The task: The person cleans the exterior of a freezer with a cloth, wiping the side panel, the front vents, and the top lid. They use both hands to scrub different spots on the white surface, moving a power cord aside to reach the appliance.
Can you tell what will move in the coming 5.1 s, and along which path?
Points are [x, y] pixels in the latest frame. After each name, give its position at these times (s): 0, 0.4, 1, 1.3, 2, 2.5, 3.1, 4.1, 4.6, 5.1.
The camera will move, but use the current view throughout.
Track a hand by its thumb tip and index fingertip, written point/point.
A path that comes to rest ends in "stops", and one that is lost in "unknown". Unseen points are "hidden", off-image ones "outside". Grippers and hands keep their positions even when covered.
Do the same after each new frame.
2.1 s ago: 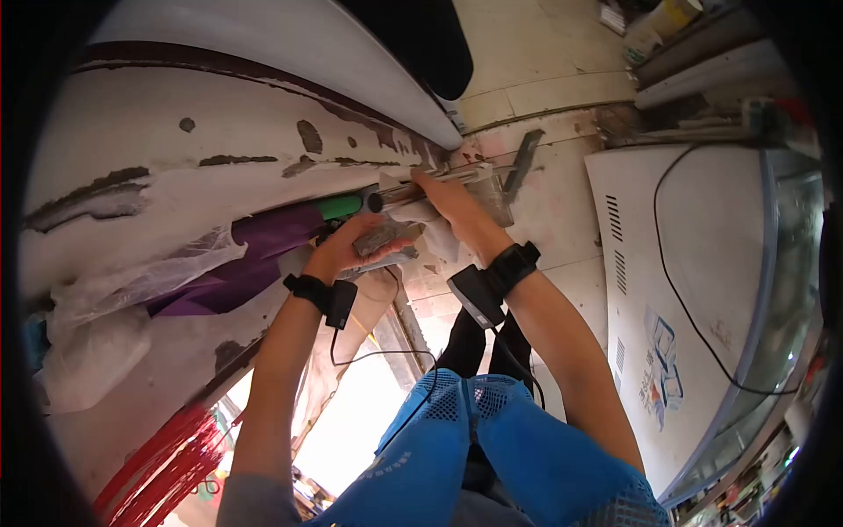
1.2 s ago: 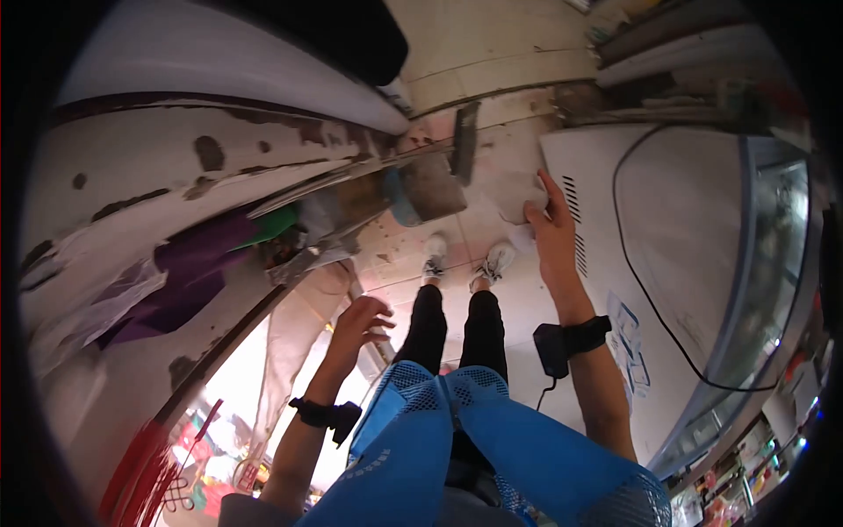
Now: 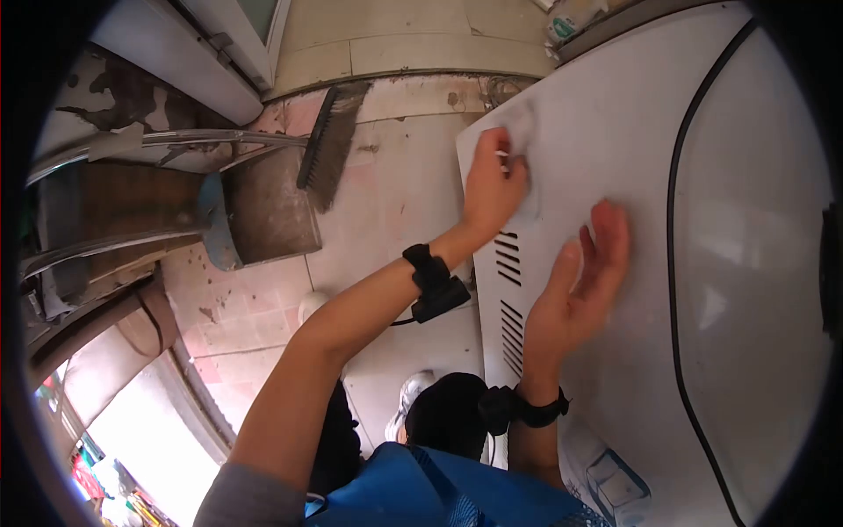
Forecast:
light gray cloth: [519, 142] [533, 140] [476, 126] [516, 141] [561, 122] [646, 153] [692, 379] hidden hidden hidden
black power cord: [672, 263] [672, 263] [672, 263] [672, 263] [672, 263] [672, 263] [677, 484] [685, 476] outside hidden
left hand: [524, 160]/[516, 140] [524, 176]/[527, 145] [476, 142]/[470, 124] [509, 176]/[512, 148] [571, 145]/[562, 117] [626, 174]/[624, 132] [661, 405]/[683, 382] unknown
right hand: [579, 245]/[618, 212] [536, 194]/[569, 159] [495, 196]/[524, 165] [497, 203]/[518, 173] [581, 243]/[624, 199] [627, 365]/[657, 312] outside/[668, 496] [671, 436]/[701, 372] [653, 471]/[643, 453] outside

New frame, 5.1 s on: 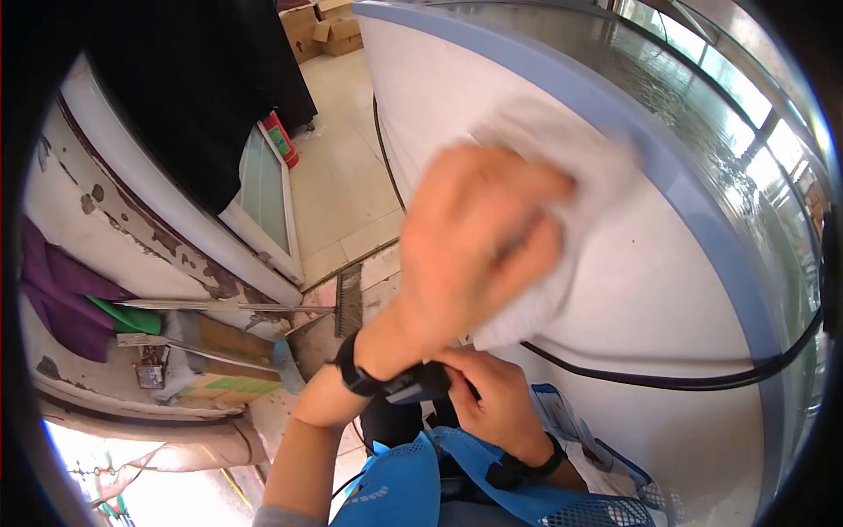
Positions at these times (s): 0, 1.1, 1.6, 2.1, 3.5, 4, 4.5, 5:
light gray cloth: [560, 191] [579, 288] [522, 194] [496, 154] [424, 270] [421, 273] [424, 272] [424, 279]
black power cord: [543, 354] [543, 354] [543, 354] [543, 354] [426, 252] [431, 246] [440, 243] [436, 249]
left hand: [532, 210]/[548, 189] [552, 302]/[566, 293] [509, 199]/[516, 167] [487, 180]/[484, 150] [436, 283]/[427, 276] stops
right hand: [448, 376]/[434, 351] [504, 458]/[542, 446] [538, 424]/[570, 425] [535, 410]/[539, 414] [461, 311]/[460, 273] [470, 311]/[466, 276] [472, 318]/[468, 281] [440, 272]/[455, 247]

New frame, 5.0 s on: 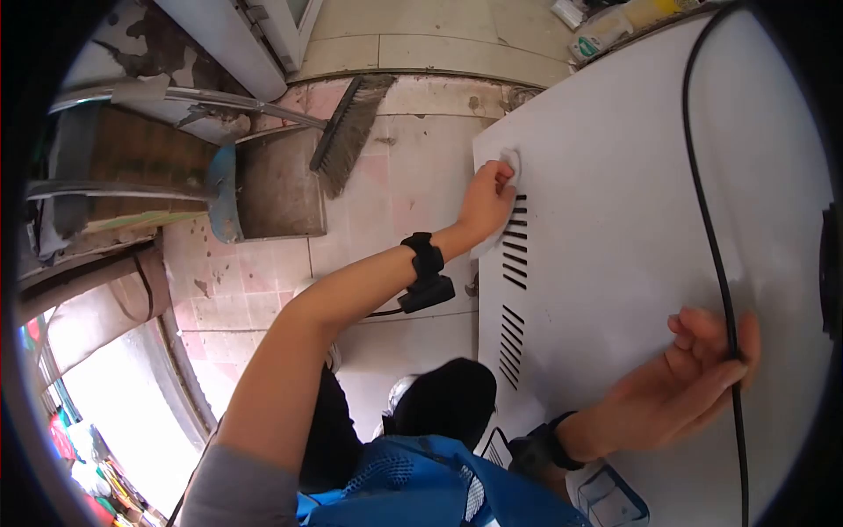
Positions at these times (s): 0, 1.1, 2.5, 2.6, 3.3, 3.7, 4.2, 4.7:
light gray cloth: [508, 169] [488, 149] [507, 121] [485, 140] [483, 241] [496, 200] [550, 269] [552, 181]
black power cord: [721, 270] [735, 231] [732, 371] [728, 382] hidden hidden hidden [731, 340]
left hand: [513, 189]/[508, 173] [488, 168]/[487, 157] [504, 137]/[504, 122] [487, 164]/[486, 151] [484, 255]/[481, 246] [496, 218]/[497, 207] [549, 304]/[560, 292] [546, 203]/[548, 187]
right hand: [741, 383]/[746, 310] [684, 251]/[710, 211] [703, 285]/[708, 236] [695, 282]/[698, 230] [477, 262]/[470, 262] [494, 236]/[489, 226] [541, 315]/[532, 301] [538, 226]/[527, 212]

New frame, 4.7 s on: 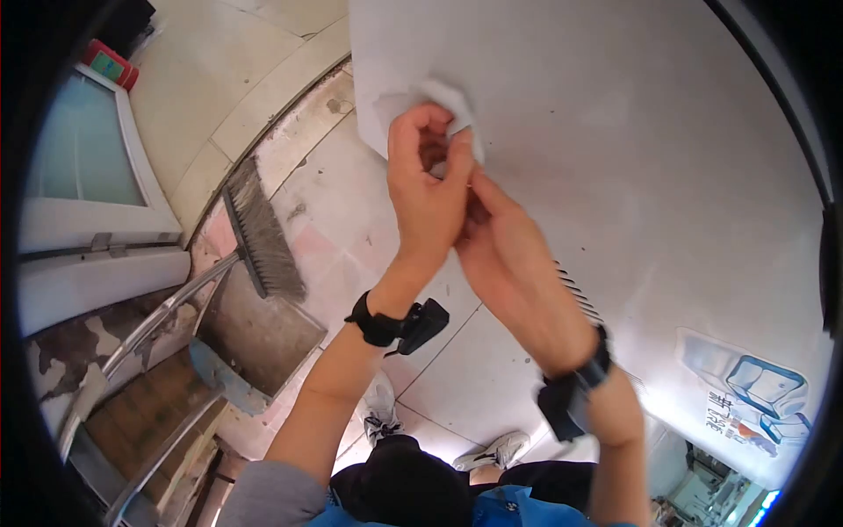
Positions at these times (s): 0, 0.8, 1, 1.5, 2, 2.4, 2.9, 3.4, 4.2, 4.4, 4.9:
light gray cloth: [445, 111] [497, 150] [601, 265] [531, 207] [601, 207] [579, 115] [430, 135] [519, 211] [549, 300] [564, 324] [606, 344]
left hand: [463, 139]/[448, 121] [518, 190]/[511, 177] [604, 303]/[615, 297] [546, 233]/[535, 223] [609, 238]/[598, 221] [582, 134]/[556, 105] [423, 122]/[411, 121] [531, 227]/[518, 219] [543, 289]/[532, 284] [562, 311]/[554, 307] [605, 336]/[592, 332]
right hand: [478, 172]/[454, 168] [521, 217]/[496, 203] [596, 305]/[574, 292] [548, 253]/[530, 249] [613, 268]/[589, 252] [581, 192]/[545, 173] [451, 160]/[449, 158] [543, 255]/[533, 255] [560, 309]/[557, 308] [572, 330]/[571, 328] [615, 357]/[609, 351]

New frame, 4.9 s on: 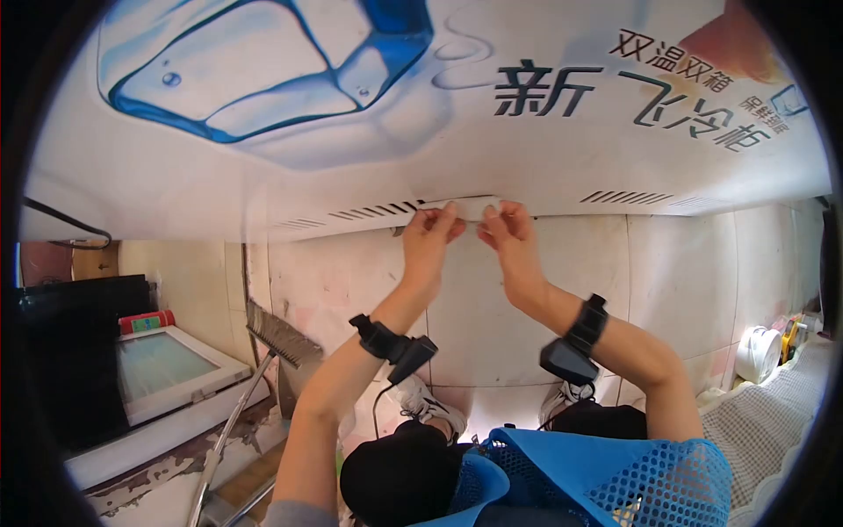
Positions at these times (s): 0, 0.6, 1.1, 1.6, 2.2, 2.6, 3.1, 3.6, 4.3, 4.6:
light gray cloth: [472, 208] [644, 161] [685, 177] [693, 161] [727, 150] [744, 191] [754, 203] [730, 195] [736, 215] [717, 219]
left hand: [452, 206]/[450, 212] [604, 207]/[618, 174] unknown
right hand: [491, 210]/[492, 208] [648, 172]/[667, 163] [672, 180]/[705, 180] [664, 182]/[683, 170] [708, 169]/[738, 156] [745, 190]/[750, 195] [753, 199]/[757, 202] [717, 199]/[743, 197] [751, 237]/[743, 228] [743, 260]/[736, 251]

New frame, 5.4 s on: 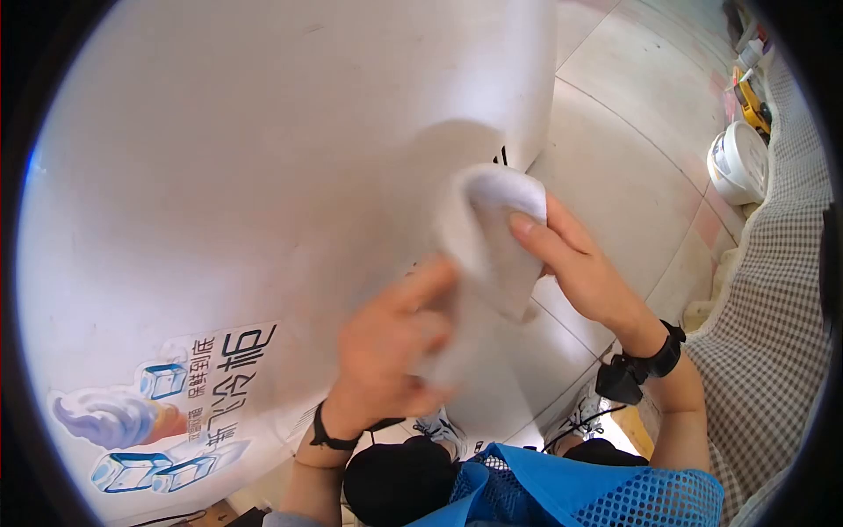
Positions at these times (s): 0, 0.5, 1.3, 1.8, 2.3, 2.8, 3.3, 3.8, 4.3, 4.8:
light gray cloth: [490, 235] [476, 269] [284, 192] [417, 145] [516, 119] [541, 115] [526, 110] [524, 164] [523, 170] [434, 208]
left hand: [462, 350]/[453, 319] [454, 297]/[443, 262] [301, 368]/[289, 355] [322, 353]/[313, 345] [369, 338]/[362, 332] [393, 315]/[385, 311] [403, 327]/[392, 320] [408, 324]/[399, 315] [406, 304]/[402, 302] [428, 260]/[423, 231]
right hand: [511, 230]/[499, 189] [498, 286]/[477, 221] [303, 261]/[255, 261] [427, 182]/[410, 134] [519, 134]/[536, 92] [535, 128]/[552, 98] [523, 136]/[536, 93] [516, 172]/[528, 153] [524, 167]/[538, 151] [455, 226]/[443, 201]

